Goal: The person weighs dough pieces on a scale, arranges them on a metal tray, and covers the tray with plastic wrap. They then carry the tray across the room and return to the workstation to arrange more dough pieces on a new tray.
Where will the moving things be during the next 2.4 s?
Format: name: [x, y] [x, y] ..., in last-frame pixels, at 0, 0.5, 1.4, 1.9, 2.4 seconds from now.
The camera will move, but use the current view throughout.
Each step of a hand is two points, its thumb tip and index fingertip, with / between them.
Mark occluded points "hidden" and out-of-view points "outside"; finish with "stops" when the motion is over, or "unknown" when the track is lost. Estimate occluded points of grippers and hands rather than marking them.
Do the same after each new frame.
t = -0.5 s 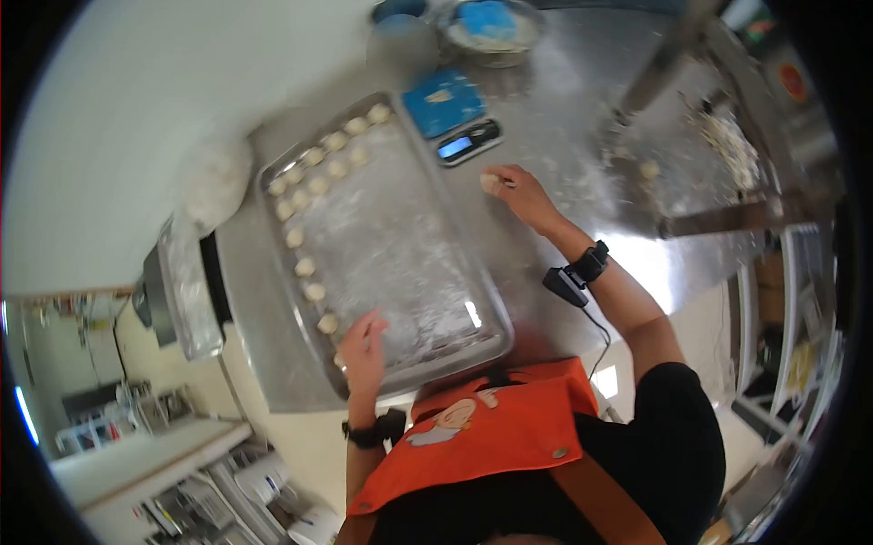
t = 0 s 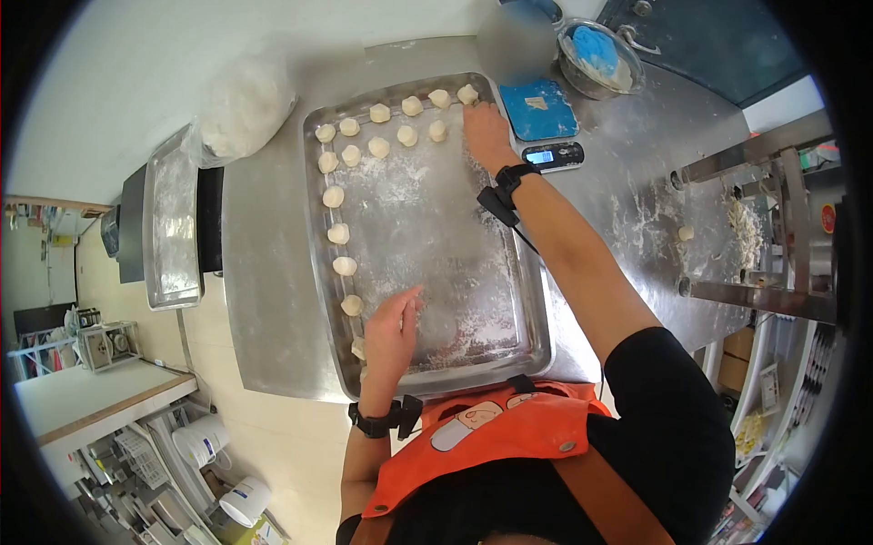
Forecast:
small round dough ball: [523, 158] [477, 121] stops
small round dough ball: [685, 234] [603, 215] [354, 187] [374, 186] [374, 186]
left hand: [413, 305]/[417, 290] [447, 318]/[451, 304] [355, 324]/[357, 310] [433, 329]/[436, 315] [460, 343]/[460, 329]
right hand: [469, 121]/[470, 117] [675, 226]/[683, 224] [353, 195]/[355, 178] [593, 245]/[590, 235] [676, 238]/[682, 231]

